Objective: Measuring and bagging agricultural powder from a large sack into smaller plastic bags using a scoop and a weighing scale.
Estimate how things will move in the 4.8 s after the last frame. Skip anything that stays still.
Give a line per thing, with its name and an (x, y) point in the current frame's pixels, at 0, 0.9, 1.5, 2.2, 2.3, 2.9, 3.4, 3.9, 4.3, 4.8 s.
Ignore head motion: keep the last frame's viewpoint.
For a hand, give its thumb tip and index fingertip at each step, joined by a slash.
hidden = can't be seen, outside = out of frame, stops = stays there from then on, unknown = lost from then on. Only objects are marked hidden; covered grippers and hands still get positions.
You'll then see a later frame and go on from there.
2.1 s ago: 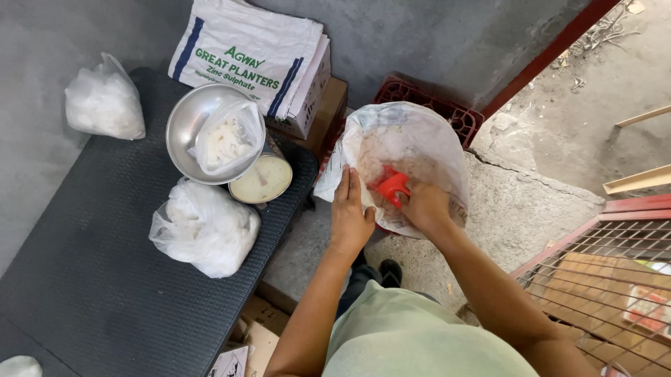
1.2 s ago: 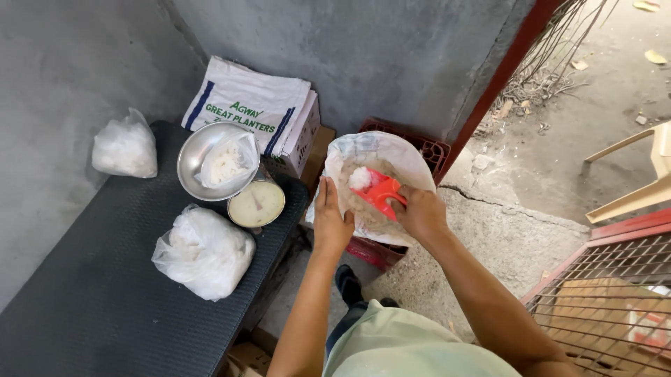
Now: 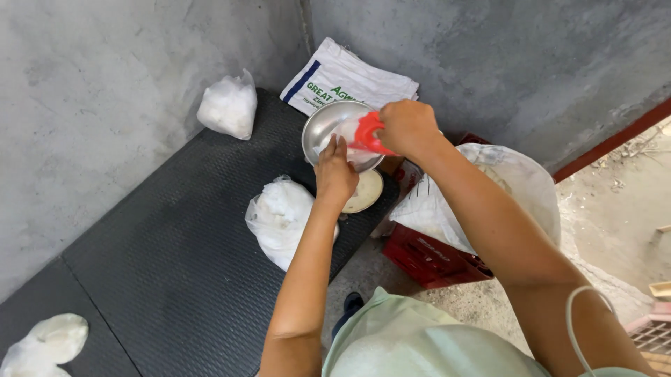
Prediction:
red plastic scoop: (366, 133) (464, 143) (504, 209) (479, 189) (476, 192) (470, 194) (505, 196) (477, 152) (372, 141) (378, 135)
left hand: (351, 165)/(342, 138) (412, 166)/(405, 133) (457, 221)/(447, 183) (458, 226)/(451, 185) (459, 225)/(452, 185) (457, 227)/(451, 185) (465, 213)/(456, 176) (405, 171)/(393, 136) (348, 174)/(332, 148) (347, 174)/(335, 148)
right hand: (378, 136)/(388, 127) (482, 152)/(493, 149) (512, 223)/(518, 223) (484, 203)/(486, 202) (481, 210)/(486, 207) (472, 208)/(480, 201) (512, 209)/(520, 209) (496, 164)/(506, 159) (379, 147)/(386, 138) (399, 143)/(400, 141)

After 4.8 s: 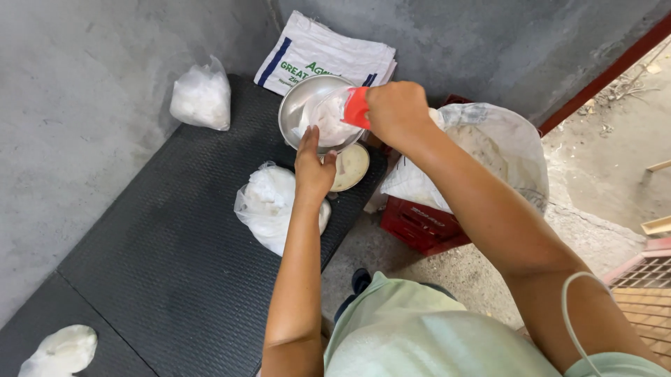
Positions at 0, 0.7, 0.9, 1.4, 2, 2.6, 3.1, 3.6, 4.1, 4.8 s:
red plastic scoop: (356, 107) (481, 157) (473, 172) (479, 179) (486, 187) stops
small plastic bag of white powder: (325, 119) (347, 114) (347, 114) (347, 114) (337, 119) (323, 112) (339, 92) (317, 102) (322, 97) (311, 100)
left hand: (331, 153)/(315, 127) (462, 188)/(453, 157) (466, 194)/(458, 164) (451, 190)/(434, 163) (346, 159)/(328, 129) (282, 104)/(282, 103) (327, 103)/(318, 110) (332, 104)/(311, 117) (313, 97)/(302, 93) (358, 121)/(328, 93)
right hand: (380, 113)/(382, 110) (516, 162)/(524, 159) (501, 181)/(507, 176) (477, 170)/(481, 156) (367, 135)/(370, 119) (350, 45)/(346, 40) (354, 21)/(350, 17) (333, 145)/(307, 85) (307, 38)/(299, 23) (299, 96)/(294, 92)

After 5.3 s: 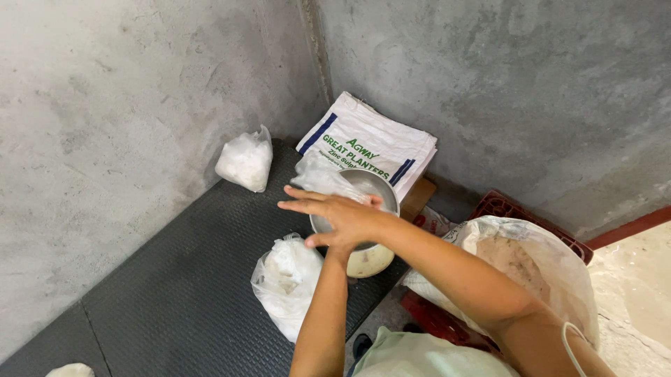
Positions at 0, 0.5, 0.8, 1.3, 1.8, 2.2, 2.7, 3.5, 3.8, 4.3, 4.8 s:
small plastic bag of white powder: (330, 182) (368, 220) (375, 195) (363, 216) (359, 203) (366, 211) (354, 212) (360, 219) (363, 224) stops
left hand: (367, 203)/(376, 196) (364, 219)/(360, 214) (357, 191)/(364, 188) (350, 198)/(349, 196) (349, 192)/(353, 191) (354, 197)/(356, 198) (351, 200)/(352, 202) (353, 209)/(350, 207) (359, 229)/(350, 205) (347, 271)/(328, 246) (400, 326)/(382, 300)
right hand: (309, 248)/(283, 201) (393, 208)/(390, 217) (360, 252)/(352, 262) (373, 185)/(367, 185) (361, 206)/(361, 195) (360, 204)/(361, 199) (359, 203)/(361, 196) (357, 198)/(360, 197) (383, 214)/(387, 213) (417, 266)/(420, 259) (470, 323)/(473, 312)

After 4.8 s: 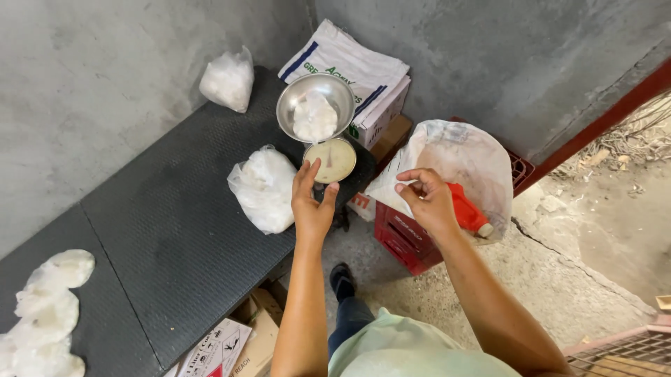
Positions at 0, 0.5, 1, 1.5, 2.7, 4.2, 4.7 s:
small plastic bag of white powder: (315, 117) (315, 117) (313, 114) (240, 143) outside outside outside
left hand: (335, 184)/(319, 160) (306, 135)/(287, 115) (302, 121)/(300, 113) (225, 154)/(217, 149) outside outside outside
right hand: (398, 188)/(401, 180) (344, 103)/(344, 93) (327, 102)/(317, 91) (239, 111)/(236, 108) outside outside outside

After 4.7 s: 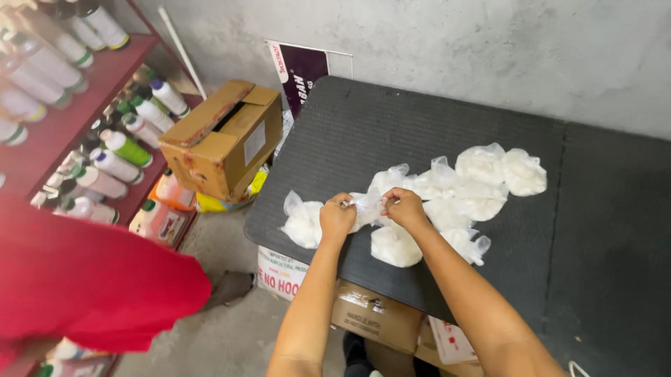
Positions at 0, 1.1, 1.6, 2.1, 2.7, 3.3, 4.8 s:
left hand: (351, 204)/(351, 199) (376, 217)/(377, 203) (482, 312)/(490, 289) outside outside outside outside
right hand: (382, 201)/(381, 202) (376, 224)/(379, 210) (485, 331)/(497, 309) outside outside outside outside

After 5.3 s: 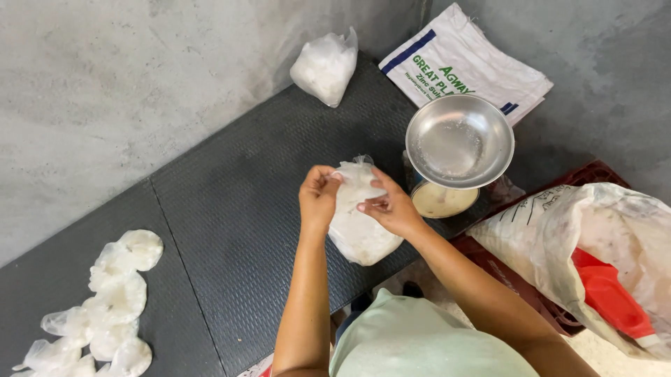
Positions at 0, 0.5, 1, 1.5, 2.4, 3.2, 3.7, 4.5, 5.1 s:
empty clear plastic bag: (355, 185) (333, 185) (356, 199) (346, 209) (361, 188) (359, 204) (361, 205) (352, 207) (389, 175)
left hand: (337, 175)/(338, 175) (294, 165)/(292, 167) (369, 222)/(371, 214) (350, 207)/(347, 201) (323, 183)/(328, 188) (343, 201)/(343, 194) (337, 196)/(341, 195) (326, 196)/(330, 187) (362, 173)/(361, 156)
right hand: (361, 208)/(372, 172) (371, 212)/(371, 204) (372, 179)/(364, 176) (355, 226)/(355, 197) (397, 187)/(392, 182) (373, 193)/(372, 188) (385, 207)/(380, 195) (373, 215)/(369, 208) (413, 195)/(419, 173)

